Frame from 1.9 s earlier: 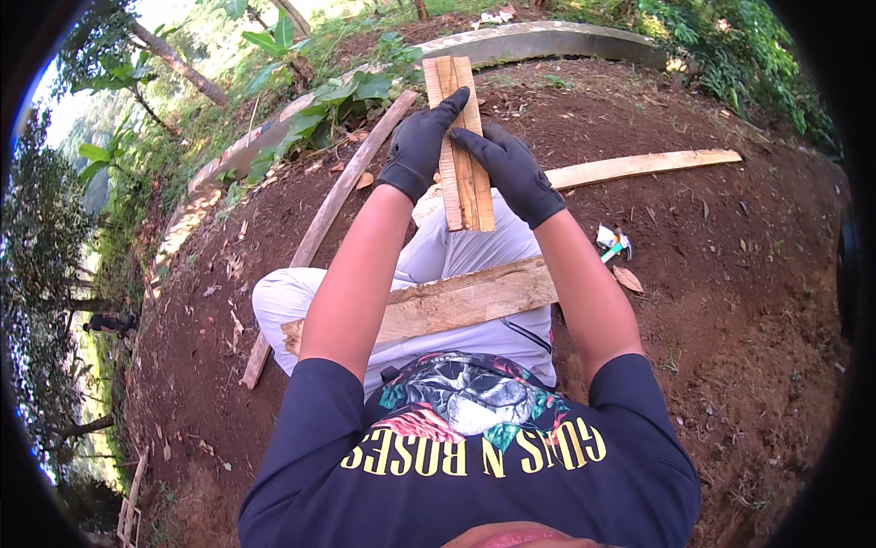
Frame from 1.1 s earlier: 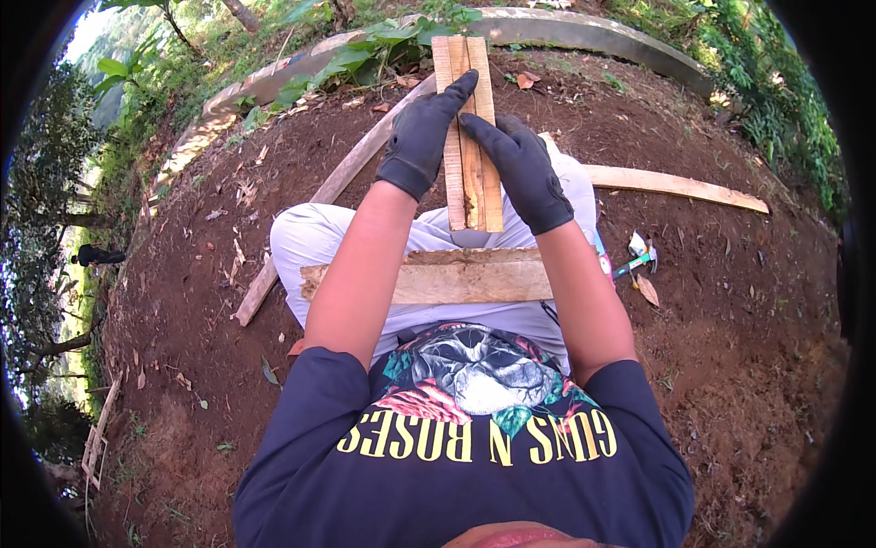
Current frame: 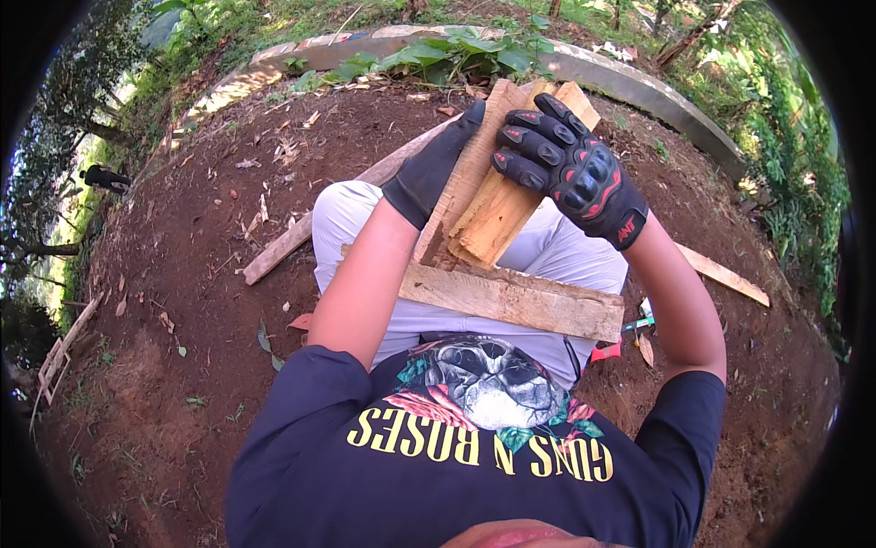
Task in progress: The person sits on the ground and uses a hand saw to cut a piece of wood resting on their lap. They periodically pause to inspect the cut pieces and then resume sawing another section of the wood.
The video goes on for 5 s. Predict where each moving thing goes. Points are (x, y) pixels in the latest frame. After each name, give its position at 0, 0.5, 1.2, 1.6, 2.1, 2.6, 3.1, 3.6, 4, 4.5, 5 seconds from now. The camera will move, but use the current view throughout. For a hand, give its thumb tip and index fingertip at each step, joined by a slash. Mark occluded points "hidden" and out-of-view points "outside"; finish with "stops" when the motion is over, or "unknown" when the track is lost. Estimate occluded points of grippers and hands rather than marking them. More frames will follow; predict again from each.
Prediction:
short wooden block: (463, 175) (464, 185) (483, 188) (475, 185) (475, 182) (472, 182) (477, 179) (471, 186) (467, 186) (473, 190) (479, 169)
short yellowish wooden block: (517, 185) (498, 192) (510, 188) (501, 186) (502, 185) (501, 185) (511, 184) (504, 190) (500, 190) (505, 193) (509, 173)
left hand: (476, 103)/(526, 117) (478, 117)/(520, 126) (502, 130)/(507, 144) (495, 124)/(485, 139) (499, 126)/(481, 136) (490, 130)/(480, 132) (500, 135)/(491, 117) (488, 145)/(481, 129) (485, 142)/(477, 130) (491, 140)/(485, 129) (507, 106)/(481, 118)
right hand: (538, 177)/(501, 161) (527, 162)/(492, 132) (502, 198)/(520, 163) (500, 197)/(518, 156) (502, 197)/(520, 158) (481, 206)/(518, 159) (483, 227)/(530, 164) (480, 234)/(523, 173) (482, 229)/(522, 168) (486, 229)/(526, 169) (496, 192)/(528, 145)

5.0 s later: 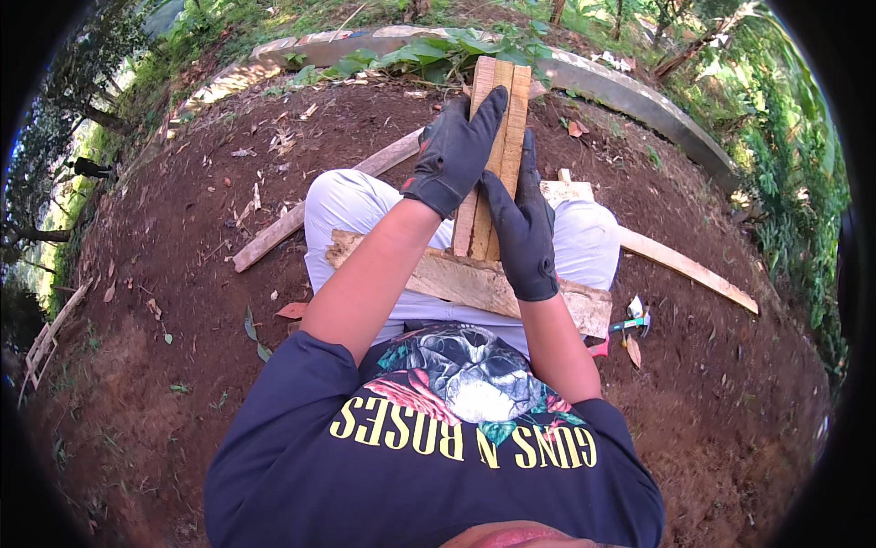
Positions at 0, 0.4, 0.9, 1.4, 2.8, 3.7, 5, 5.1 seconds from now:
short wooden block: (474, 156) (472, 160) (474, 163) (474, 163) (476, 170) (656, 265) (669, 393) (664, 366)
short yellowish wooden block: (502, 162) (503, 165) (507, 165) (504, 167) (517, 175) (734, 315) (681, 402) (675, 403)
left hand: (504, 96)/(478, 109) (501, 100)/(474, 108) (504, 104)/(489, 109) (503, 108)/(484, 111) (473, 104)/(498, 114) (486, 95)/(511, 124) (370, 118)/(391, 131) (396, 142)/(393, 141)
right hand: (489, 178)/(522, 135) (486, 180)/(521, 139) (485, 188)/(527, 141) (486, 188)/(522, 144) (472, 204)/(518, 156) (660, 296)/(650, 268) (653, 398)/(671, 412) (648, 372)/(671, 381)

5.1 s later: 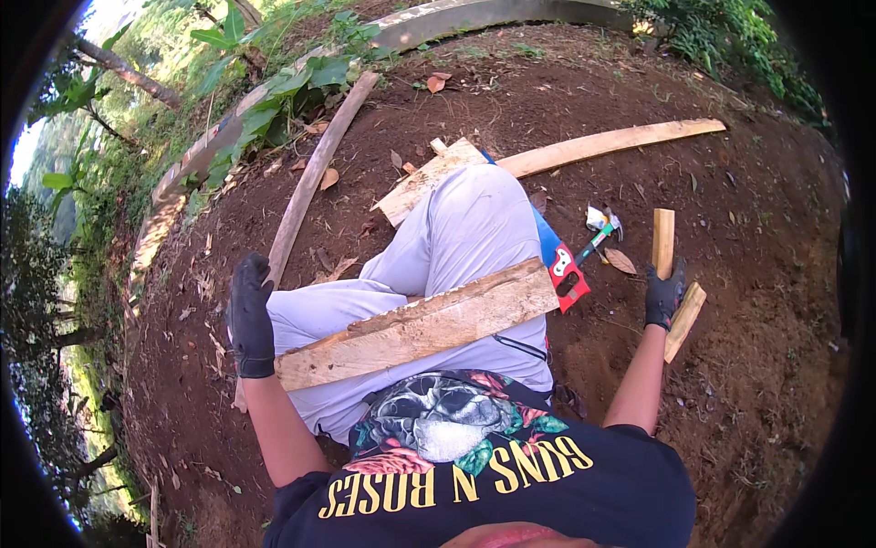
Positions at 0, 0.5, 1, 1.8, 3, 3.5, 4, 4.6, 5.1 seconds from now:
short wooden block: (662, 249) (560, 154) (551, 154) (481, 152) (455, 161) (454, 159) (470, 156) stops
hand saw with red handle: (552, 251) (552, 251) (552, 251) (552, 251) hidden hidden hidden (556, 247) (610, 245)
left hand: (247, 271)/(253, 261) (266, 286)/(251, 285) (270, 286)/(258, 287) (273, 273)/(264, 279) (276, 269)/(269, 275) (276, 269)/(269, 275) (271, 271)/(265, 277) (265, 271)/(257, 274) (265, 271)/(257, 273)
right hand: (650, 266)/(679, 259) (573, 163)/(558, 141) (544, 158)/(533, 143) (475, 171)/(466, 140) (464, 176)/(452, 149) (466, 177)/(454, 148) (501, 138)/(516, 117) (548, 303)/(554, 279) (636, 276)/(635, 256)

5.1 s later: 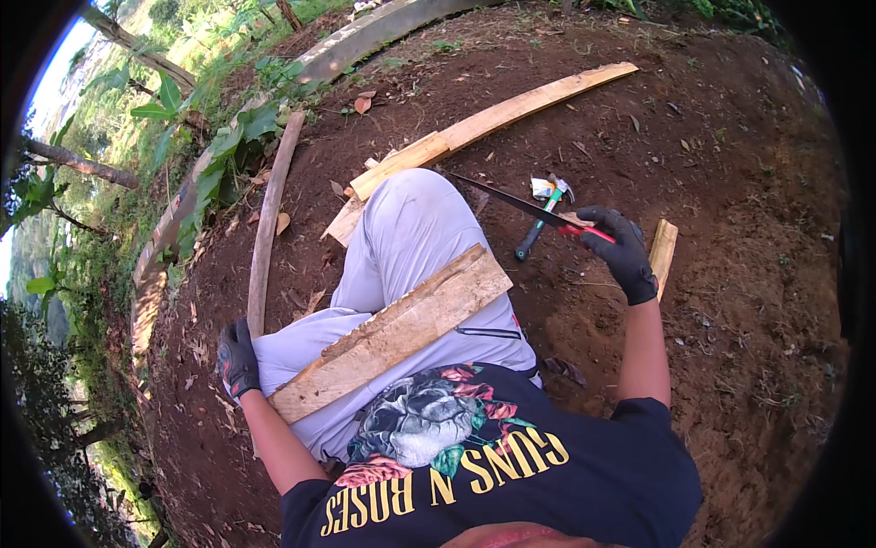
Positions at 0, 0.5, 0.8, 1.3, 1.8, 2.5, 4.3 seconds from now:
short wooden block: (400, 166) (400, 166) (400, 166) (400, 166) (406, 161) (414, 155) (418, 163)
hand saw with red handle: (537, 212) (539, 165) (483, 146) (471, 110) (446, 111) (493, 124) (460, 146)
left hand: (241, 321)/(236, 324) (243, 321)/(236, 325) (263, 258)/(249, 254) (445, 118)/(443, 126) (415, 92)/(430, 93) (433, 155)/(397, 120) (435, 174)/(413, 153)
right hand: (588, 235)/(583, 215) (583, 214)/(571, 190) (519, 182)/(509, 164) (481, 187)/(487, 150) (506, 160)/(508, 144) (515, 161)/(522, 141) (496, 196)/(495, 174)

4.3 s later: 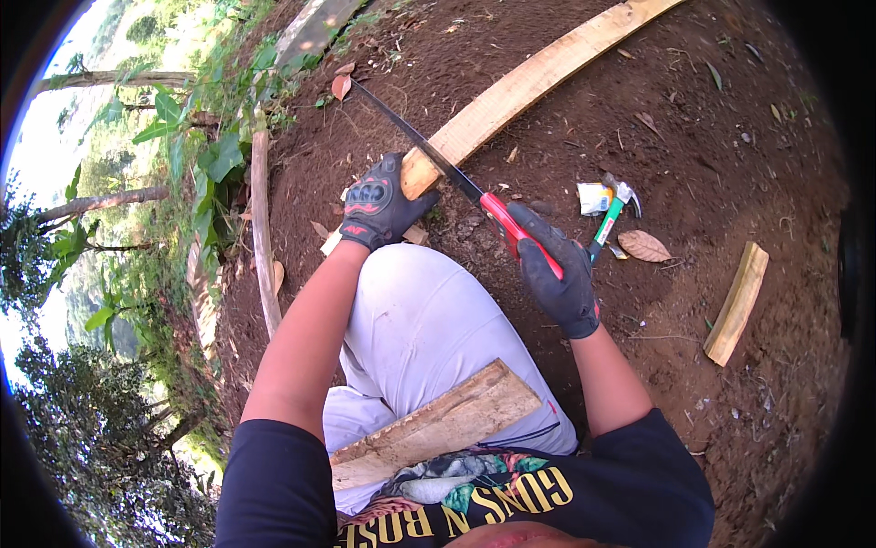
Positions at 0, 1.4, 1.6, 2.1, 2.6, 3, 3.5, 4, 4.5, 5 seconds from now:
hand saw with red handle: (454, 175) (446, 170) (461, 183) (441, 165) (417, 145) (441, 176) (456, 193) (435, 159) (427, 149) (454, 183)
right hand: (521, 247)/(517, 210) (516, 239)/(509, 208) (535, 256)/(526, 223) (506, 228)/(499, 196) (474, 198)/(464, 163) (510, 251)/(499, 217) (521, 280)/(511, 245) (497, 226)/(490, 190) (489, 204)/(478, 169) (524, 257)/(516, 224)

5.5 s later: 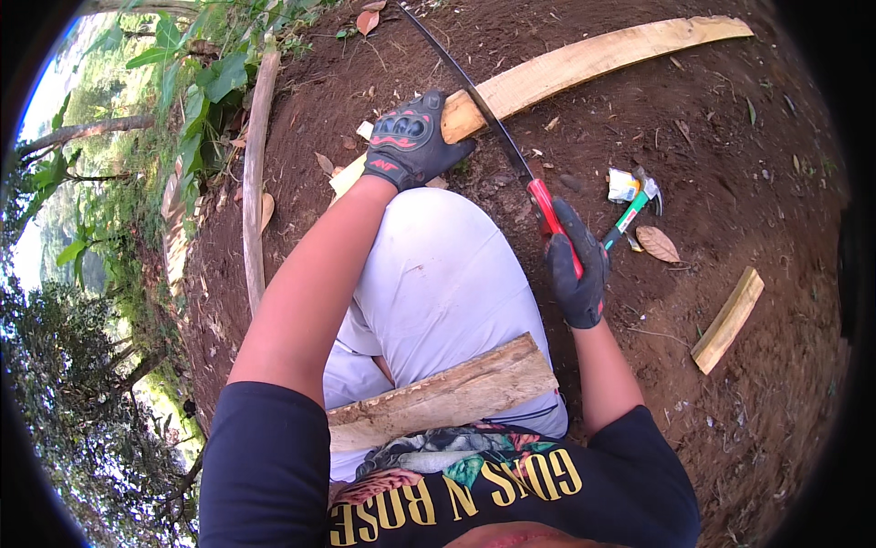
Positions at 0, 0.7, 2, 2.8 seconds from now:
hand saw with red handle: (501, 134) (498, 135) (470, 85) (483, 114)
right hand: (554, 240)/(555, 206) (553, 234)/(552, 195) (513, 151)/(511, 116) (533, 200)/(532, 165)

